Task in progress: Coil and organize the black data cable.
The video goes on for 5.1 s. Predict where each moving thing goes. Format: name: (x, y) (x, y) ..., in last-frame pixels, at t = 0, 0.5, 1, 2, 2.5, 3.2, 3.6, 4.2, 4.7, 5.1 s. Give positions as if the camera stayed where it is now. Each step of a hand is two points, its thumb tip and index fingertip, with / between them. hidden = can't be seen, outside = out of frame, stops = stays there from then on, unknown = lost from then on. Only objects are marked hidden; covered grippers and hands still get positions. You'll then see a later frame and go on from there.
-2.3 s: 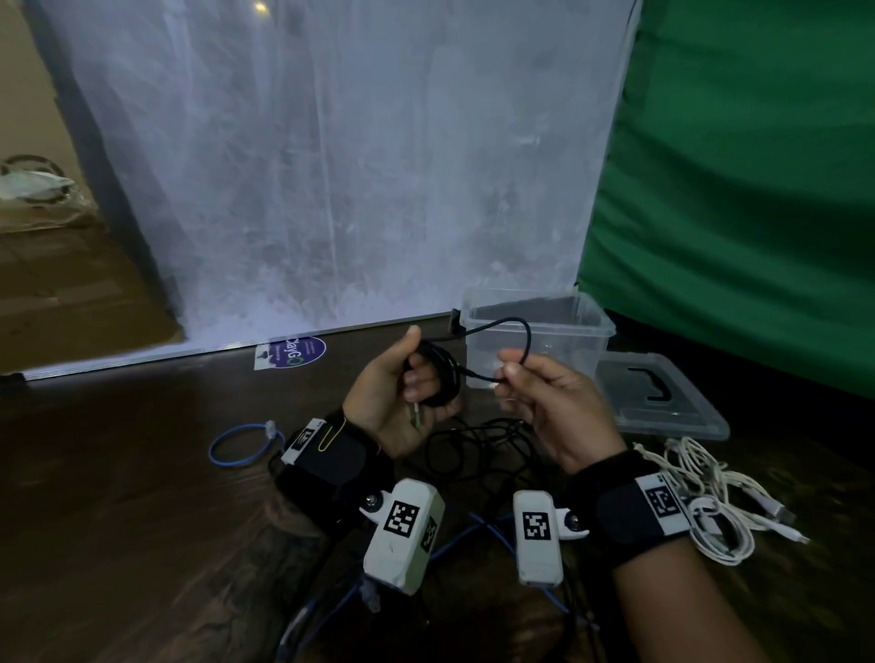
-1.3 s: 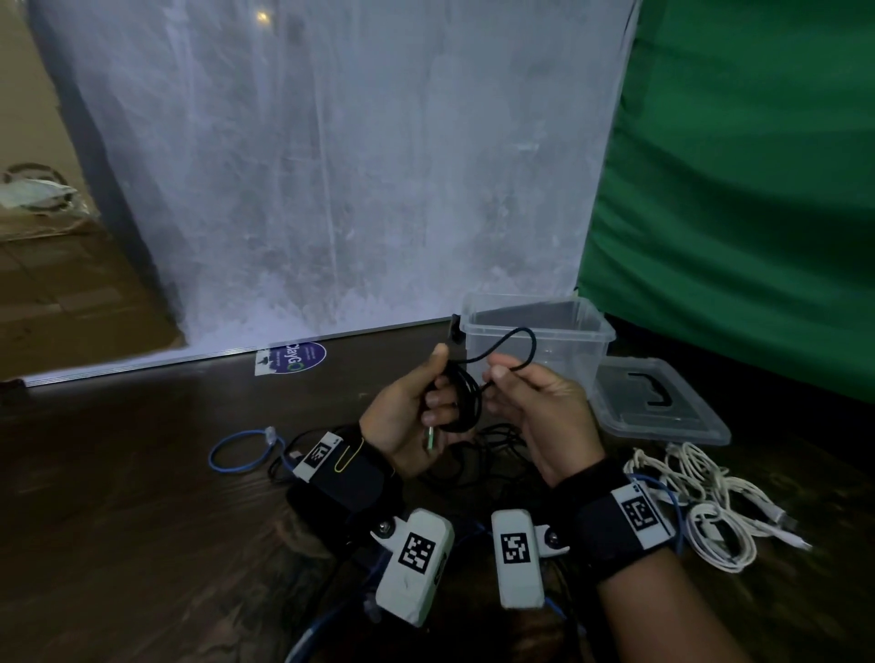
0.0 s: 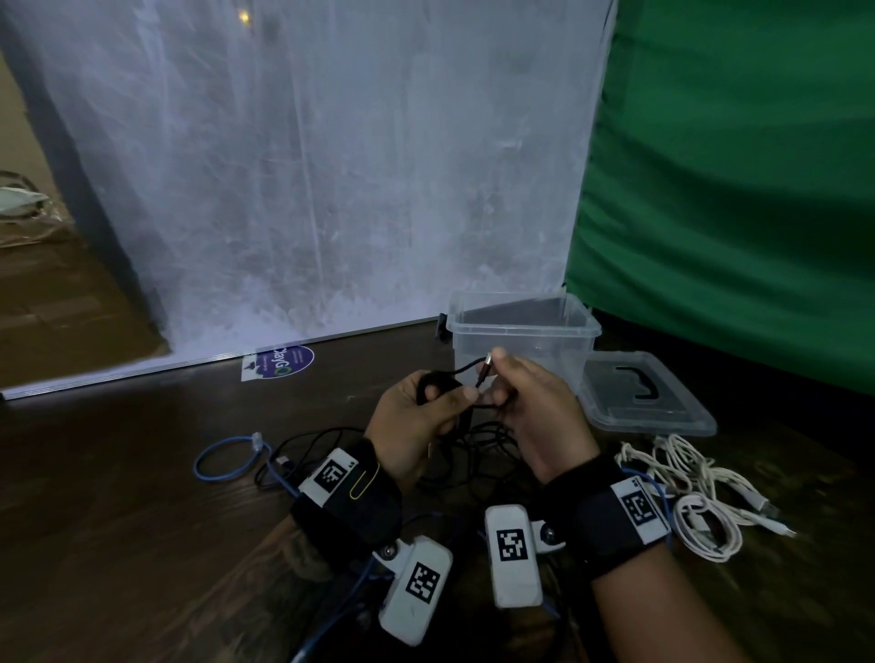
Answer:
black data cable: (448, 391) (451, 396) (469, 430) (458, 421) (470, 423) (462, 432) (491, 454) (464, 438) (466, 424) (466, 429)
left hand: (471, 391)/(428, 402) (465, 389)/(424, 402) (483, 411)/(456, 442) (444, 396)/(466, 398) (455, 408)/(471, 409) (458, 408)/(471, 420) (481, 429)/(478, 451) (448, 408)/(470, 414) (456, 411)/(475, 408) (449, 409)/(460, 430)
right hand: (498, 350)/(482, 369) (494, 357)/(477, 359) (535, 285)/(525, 298) (467, 401)/(456, 396) (454, 382)/(463, 404) (462, 390)/(452, 403) (563, 342)/(554, 348) (474, 410)/(467, 401) (442, 440)/(450, 391) (462, 387)/(468, 407)

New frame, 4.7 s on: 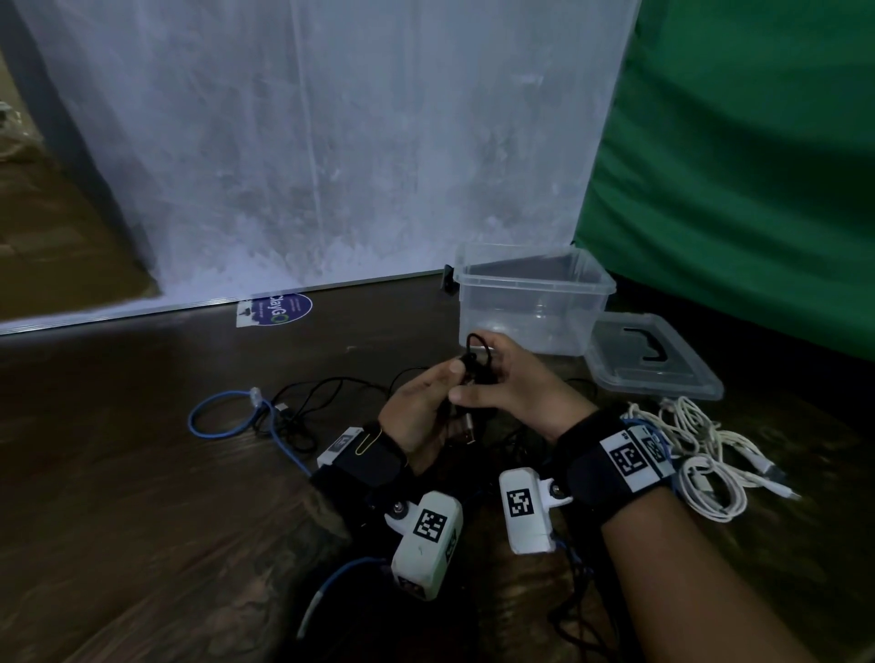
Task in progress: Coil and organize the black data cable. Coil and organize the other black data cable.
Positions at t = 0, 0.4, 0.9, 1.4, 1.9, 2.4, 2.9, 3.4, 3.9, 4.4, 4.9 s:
black data cable: (473, 377) (473, 382) (474, 384) (488, 395) (481, 402) (462, 363) (462, 372) (474, 348) (589, 381) (748, 421) (719, 436)
black data cable: hidden hidden hidden (510, 419) (510, 419) (510, 419) (510, 419) (510, 419) (510, 419) (567, 426) (547, 420)
left hand: (464, 363)/(482, 361) (457, 361)/(467, 383) (472, 365)/(480, 368) (480, 361)/(480, 377) (485, 375)/(477, 384) (447, 342)/(461, 360) (449, 346)/(462, 359) (452, 328)/(467, 318) (540, 390)/(527, 390) (541, 420)/(531, 468) (502, 444)/(505, 449)
right hand: (449, 392)/(457, 343) (472, 339)/(475, 360) (487, 338)/(475, 340) (515, 322)/(505, 335) (527, 301)/(518, 315) (494, 356)/(489, 351) (443, 373)/(439, 375) (487, 342)/(482, 334) (595, 377)/(591, 366) (738, 417)/(743, 416) (725, 434)/(731, 425)

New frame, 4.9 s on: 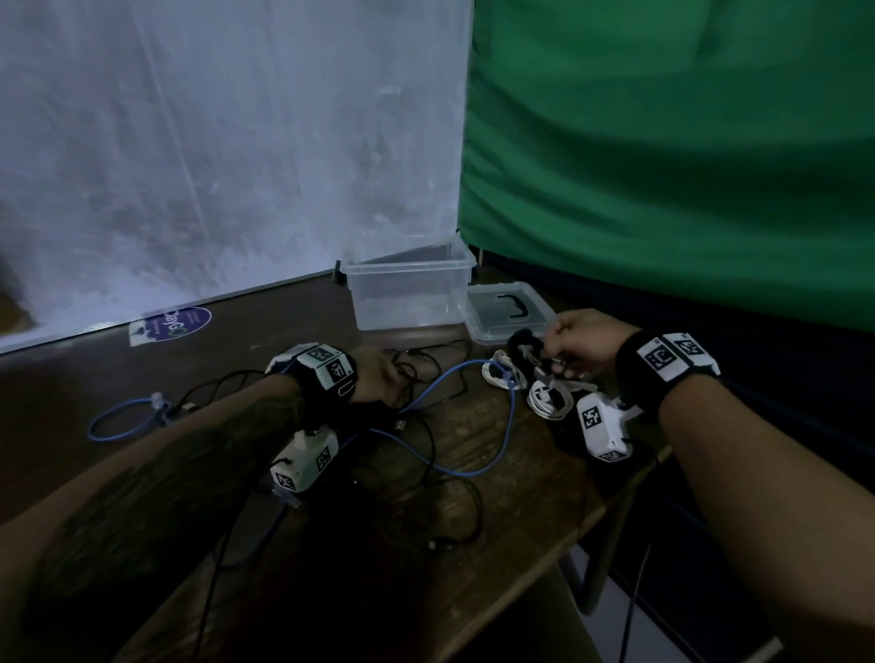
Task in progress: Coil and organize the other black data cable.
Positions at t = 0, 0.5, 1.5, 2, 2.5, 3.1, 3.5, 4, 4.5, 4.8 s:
black data cable: (526, 351) (490, 388) hidden hidden hidden (477, 390) (477, 390) (477, 390) hidden hidden
black data cable: (421, 369) (362, 372) (343, 213) (284, 118) (325, 166) (350, 247) (351, 138) (367, 226) (334, 330) (322, 242)
blue network cable: (399, 440) (377, 430) (317, 410) (291, 406) (331, 427) (291, 431) (110, 426) stops
left hand: (395, 399)/(397, 402) (331, 390)/(317, 381) (327, 265)/(333, 267) (292, 200)/(296, 213) (350, 306)/(352, 298) (314, 245)/(318, 248) (326, 250)/(333, 271) (293, 273)/(309, 288) (299, 289)/(294, 292) (297, 304)/(282, 311)
right hand: (550, 356)/(551, 348) (505, 385)/(502, 380) (363, 208)/(360, 217) (337, 211)/(345, 215) (325, 122)/(314, 166) (317, 212)/(332, 212) (368, 98)/(370, 129) (393, 210)/(405, 239) (293, 294)/(317, 273) (346, 238)/(339, 249)

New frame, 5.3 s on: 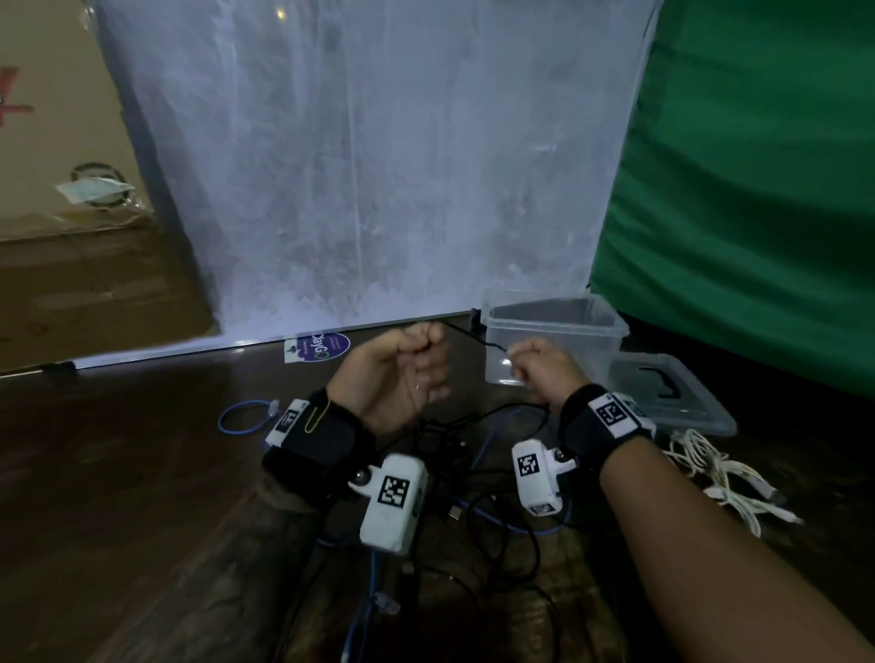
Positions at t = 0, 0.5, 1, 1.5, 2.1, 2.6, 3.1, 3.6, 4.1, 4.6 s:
black data cable: (472, 336) (437, 394) (486, 387) (453, 381) (480, 382) (463, 379) (496, 400) (433, 362) (488, 392) (450, 365)
left hand: (429, 341)/(438, 339) (436, 362)/(444, 361) (487, 375)/(501, 370) (451, 361)/(462, 361) (483, 362)/(501, 359) (461, 360)/(475, 363) (501, 387)/(523, 394) (423, 338)/(438, 336) (492, 379)/(509, 396) (436, 338)/(456, 341)
right hand: (514, 361)/(509, 359) (450, 423)/(447, 428) (507, 387)/(493, 389) (476, 412)/(465, 415) (504, 389)/(493, 396) (496, 388)/(491, 402) (515, 368)/(508, 387) (482, 397)/(474, 420) (521, 362)/(513, 376) (478, 402)/(467, 415)

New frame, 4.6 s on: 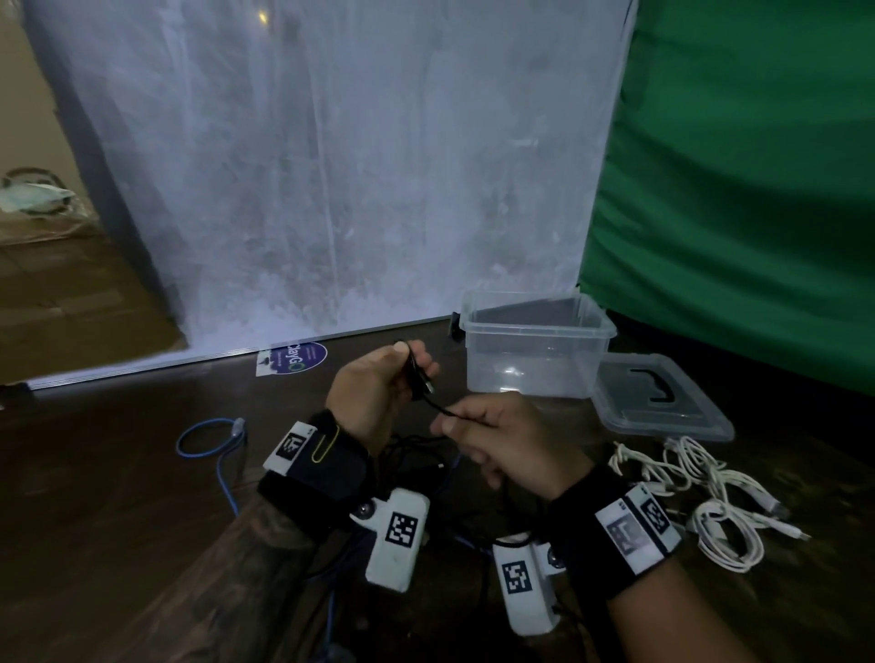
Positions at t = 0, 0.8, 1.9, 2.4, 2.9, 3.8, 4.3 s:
black data cable: (417, 376) (437, 373) (419, 368) (438, 386) (446, 387) (458, 408) (443, 422)
left hand: (404, 346)/(425, 349) (420, 343)/(437, 338) (400, 344)/(418, 336) (437, 374)/(443, 394) (427, 348)/(427, 381) (437, 373)/(437, 402) (414, 390)/(415, 415)
right hand: (447, 417)/(435, 432) (466, 400)/(449, 418) (458, 406)/(437, 410) (463, 415)/(450, 425) (477, 386)/(458, 378) (465, 406)/(466, 426) (507, 402)/(498, 396)

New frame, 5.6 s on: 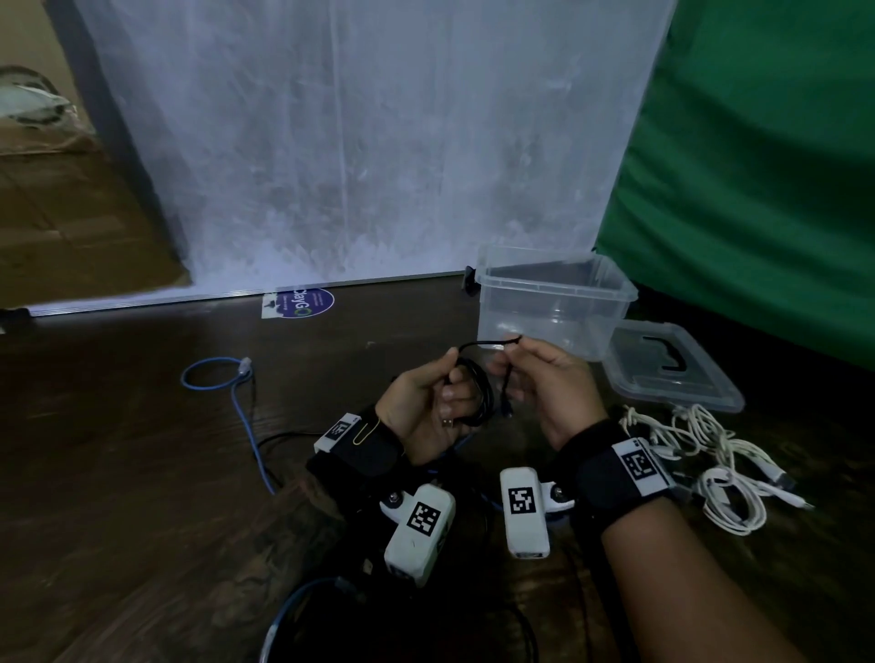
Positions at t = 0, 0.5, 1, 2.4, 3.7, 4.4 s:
black data cable: (477, 387) (473, 386) (474, 390) (495, 397) (484, 390) (494, 394)
left hand: (457, 351)/(456, 378) (454, 351)/(450, 377) (458, 353)/(454, 382) (492, 368)/(471, 394) (471, 358)/(477, 388) (482, 364)/(479, 390)
right hand: (508, 347)/(500, 340) (526, 337)/(518, 331) (523, 335)/(516, 332) (506, 338)/(497, 349) (499, 367)/(494, 358) (504, 338)/(503, 359)

